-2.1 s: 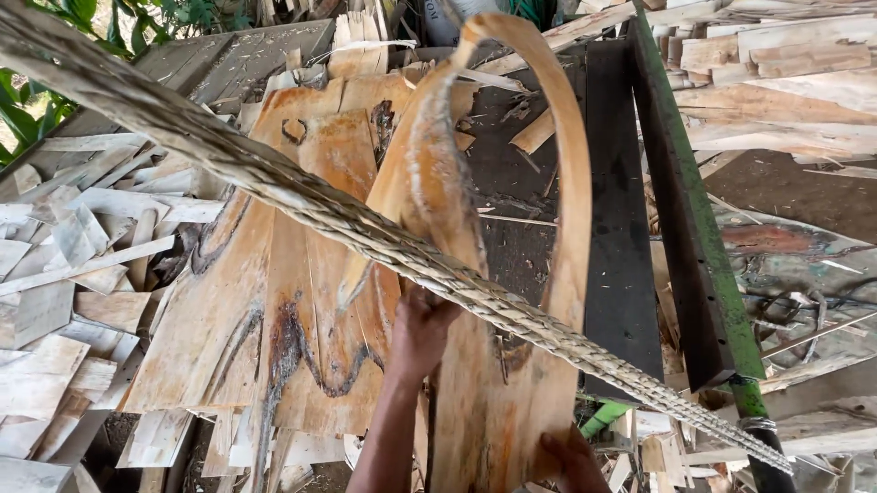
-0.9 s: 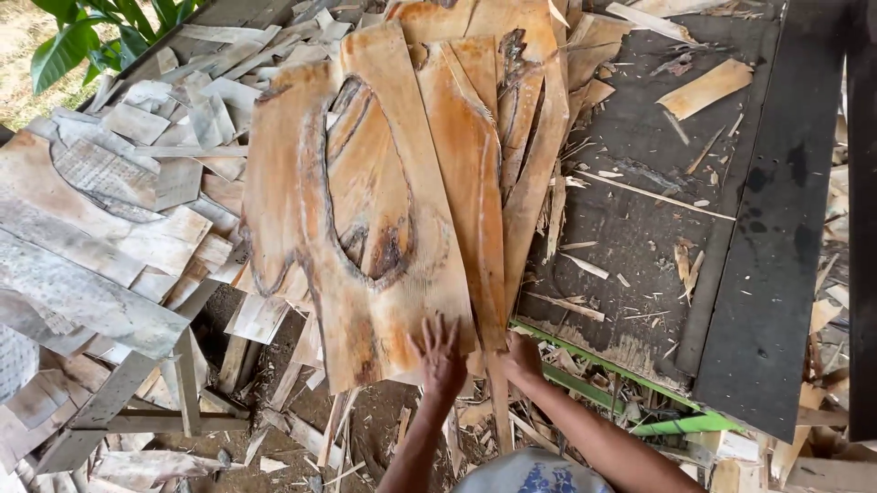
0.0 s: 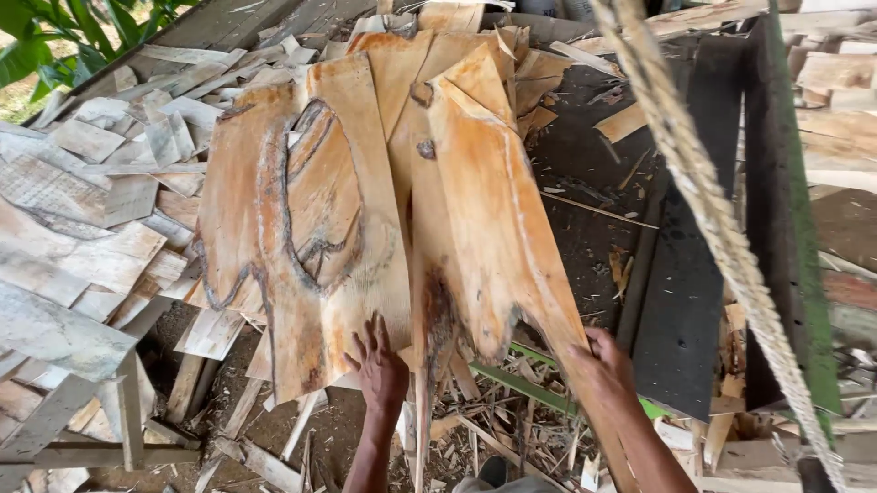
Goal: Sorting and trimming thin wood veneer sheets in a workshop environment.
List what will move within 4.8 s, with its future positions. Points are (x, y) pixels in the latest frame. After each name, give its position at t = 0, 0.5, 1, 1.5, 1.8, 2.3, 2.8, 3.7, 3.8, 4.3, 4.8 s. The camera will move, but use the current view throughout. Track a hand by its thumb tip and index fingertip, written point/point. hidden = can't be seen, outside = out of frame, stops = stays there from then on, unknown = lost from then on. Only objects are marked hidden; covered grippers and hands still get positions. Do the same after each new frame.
veneer sheet with large oval hole: (308, 226) (323, 214) stops
bunch of long orange veneer strips: (486, 226) (574, 251) (585, 267) (617, 257) (658, 244) (682, 257) (670, 265) (665, 235) (670, 238) (660, 238) (663, 217)
green cutter blade lever with black handle: (792, 246) (792, 246) (792, 246) (792, 246) (792, 246) (792, 246) (792, 246) (792, 246) (792, 246) (773, 255) (770, 250)
braided rope: (706, 205) (706, 205) (706, 205) (706, 205) (706, 205) (706, 205) (706, 205) (706, 205) (706, 205) (597, 467) (526, 444)
left hand: (387, 353)/(377, 314) (498, 371)/(474, 346) (506, 343)/(485, 334) (523, 347)/(526, 335) (555, 337)/(559, 328) (584, 332)/(587, 324) (555, 344)/(545, 326) (564, 343)/(563, 337) (571, 341)/(569, 334) (571, 339)/(572, 329) (580, 302)/(578, 290)
right hand: (569, 347)/(579, 331) (648, 434)/(656, 419) (653, 472)/(656, 470) outside outside outside outside (699, 471)/(691, 464) (724, 477)/(708, 459) outside/(785, 471) outside/(773, 465)

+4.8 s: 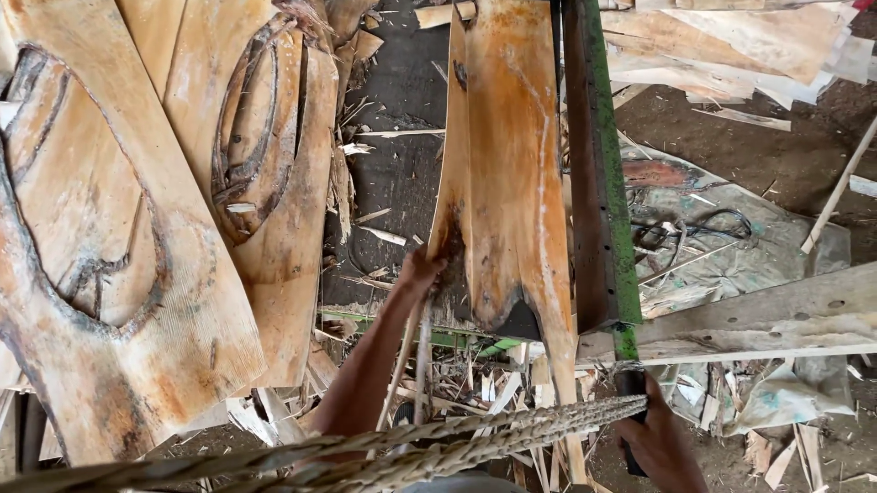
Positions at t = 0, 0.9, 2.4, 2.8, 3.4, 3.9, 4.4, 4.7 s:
bunch of long orange veneer strips: (504, 164) (507, 152) (506, 157) (495, 152) (486, 162) (486, 162) (493, 147) (492, 159)
green cutter blade lever with black handle: (603, 185) (601, 186) (587, 203) (584, 191) (577, 202) (582, 200) (618, 189) (618, 189)
braided rope: (411, 452) (540, 452) (353, 468) (326, 455) outside (304, 436) (308, 399) (308, 399)
left hand: (446, 262)/(442, 248) (441, 253)/(441, 237) (434, 264)/(426, 252) (444, 259)/(432, 261) (652, 404)/(651, 391) (639, 388)/(651, 380) (409, 317)/(392, 295) (405, 305)/(390, 290)
right hand: (613, 415)/(625, 378) (615, 423)/(630, 378) (581, 413)/(597, 399) (590, 410)/(604, 390) (596, 418)/(598, 418) (578, 416)/(585, 406) (572, 420)/(572, 414) (554, 410)/(570, 410)

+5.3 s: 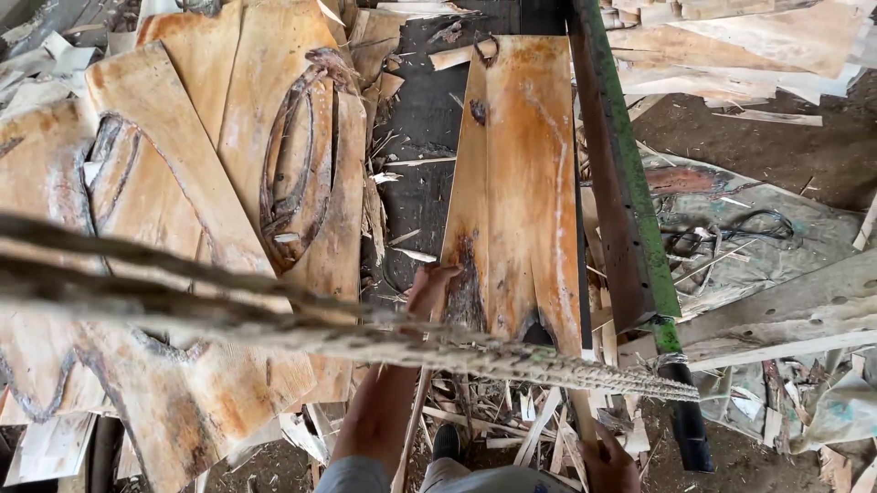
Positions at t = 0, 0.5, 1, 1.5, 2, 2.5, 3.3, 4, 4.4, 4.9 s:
bunch of long orange veneer strips: (518, 185) (512, 178) (265, 103) (253, 270) (239, 255) (224, 245) (311, 276) (415, 230) (392, 221) (386, 218)
green cutter blade lever with black handle: (623, 192) (623, 192) (623, 192) (623, 192) (623, 192) (623, 192) (623, 192) (623, 192) (628, 194) (625, 214)
braided rope: (349, 329) (349, 329) (349, 329) (349, 329) (349, 329) (349, 329) (349, 329) (349, 329) (599, 466) (506, 462)
left hand: (456, 272)/(449, 273) (470, 250)/(466, 247) (347, 217)/(348, 218) (385, 289)/(393, 288) (313, 285)/(312, 278) (215, 253)/(196, 238) (262, 322)/(268, 315) (385, 259)/(380, 259) (388, 269)/(379, 269) (403, 269)/(389, 263)
right hand: (579, 444)/(595, 422) (565, 449)/(572, 437) (550, 399)/(555, 376) (562, 440)/(558, 428) (497, 310)/(496, 302) (456, 253)/(450, 253) (557, 315)/(554, 316) (722, 415)/(675, 376) (655, 416)/(669, 396) (640, 424)/(657, 392)

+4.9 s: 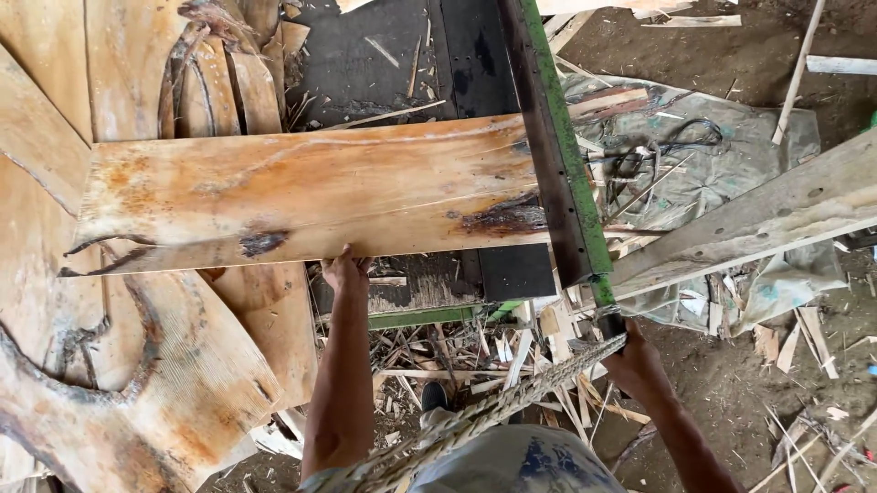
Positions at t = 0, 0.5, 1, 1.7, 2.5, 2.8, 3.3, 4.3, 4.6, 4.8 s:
bunch of long orange veneer strips: (315, 194) (316, 200) (316, 200) (308, 211) (361, 319) (301, 271) (459, 173) (463, 206) (467, 228) (473, 238)
green cutter blade lever with black handle: (559, 151) (594, 124) (584, 144) (571, 146) (586, 189) stops
braided rope: (480, 418) (552, 421) (331, 359) (296, 325) (255, 312) stops
left hand: (346, 244)/(331, 241) (606, 303)/(599, 264) (494, 312)/(502, 294) (408, 261)/(406, 253) (361, 322)/(342, 312) (410, 217)/(390, 218) (420, 323)/(378, 305) (426, 354)/(424, 342) (395, 338)/(403, 328) (369, 344)/(382, 320)
right hand: (601, 352)/(614, 319) (655, 309)/(662, 278) (597, 336)/(604, 313) (629, 323)/(607, 310) (534, 350)/(523, 318) (511, 353)/(502, 337) (480, 361)/(469, 362) (554, 332)/(558, 321) (553, 322)/(550, 303) (576, 324)/(569, 298)

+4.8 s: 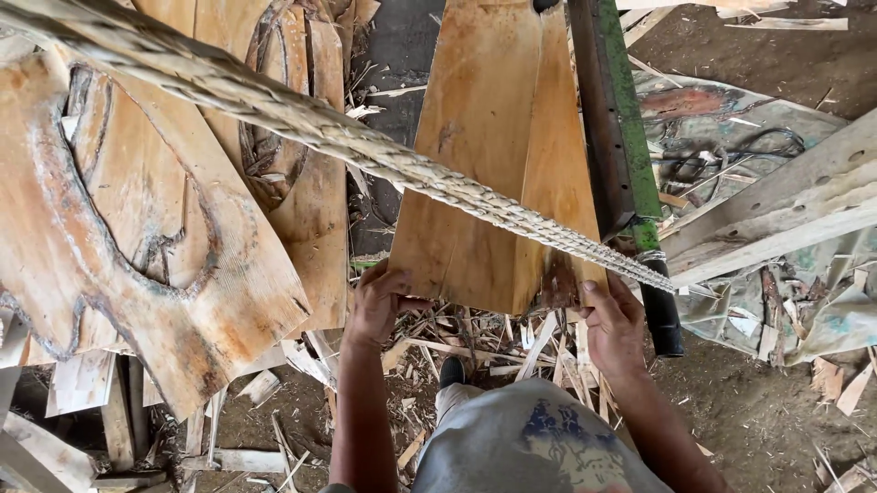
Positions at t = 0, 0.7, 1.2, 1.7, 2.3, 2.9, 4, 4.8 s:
bunch of long orange veneer strips: (500, 157) (493, 162) (502, 162) (491, 158) (481, 158) (472, 169) (339, 143) hidden
left hand: (401, 273)/(415, 260) (415, 298)/(417, 286) (426, 302)/(430, 294) (418, 288)/(426, 288) (404, 288)/(410, 280) (405, 318)/(407, 313) (374, 366)/(369, 347) (167, 395)/(155, 390)
right hand: (594, 287)/(592, 266) (554, 306)/(556, 281) (572, 303)/(577, 275) (546, 308)/(580, 281) (596, 296)/(614, 282) (565, 325)/(566, 315) (491, 295)/(482, 280) (233, 351)/(227, 350)

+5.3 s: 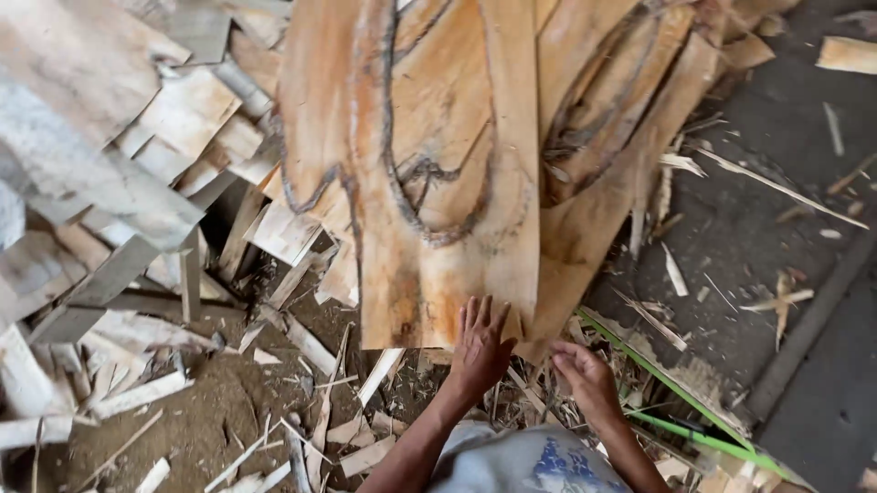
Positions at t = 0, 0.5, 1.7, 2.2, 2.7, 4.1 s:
veneer sheet with large oval hole: (428, 130) (437, 132) (450, 140) (454, 126) (435, 119) (614, 153)
left hand: (515, 342)/(506, 303) (509, 353)/(519, 307) (405, 312)/(395, 303) (430, 278)/(430, 270) (448, 275)/(447, 261) (534, 318)/(534, 286)
right hand: (562, 358)/(559, 346) (570, 381)/(569, 369) (573, 305)/(566, 279) (568, 251)/(581, 227) (548, 221)/(545, 195) (753, 358)/(757, 323)

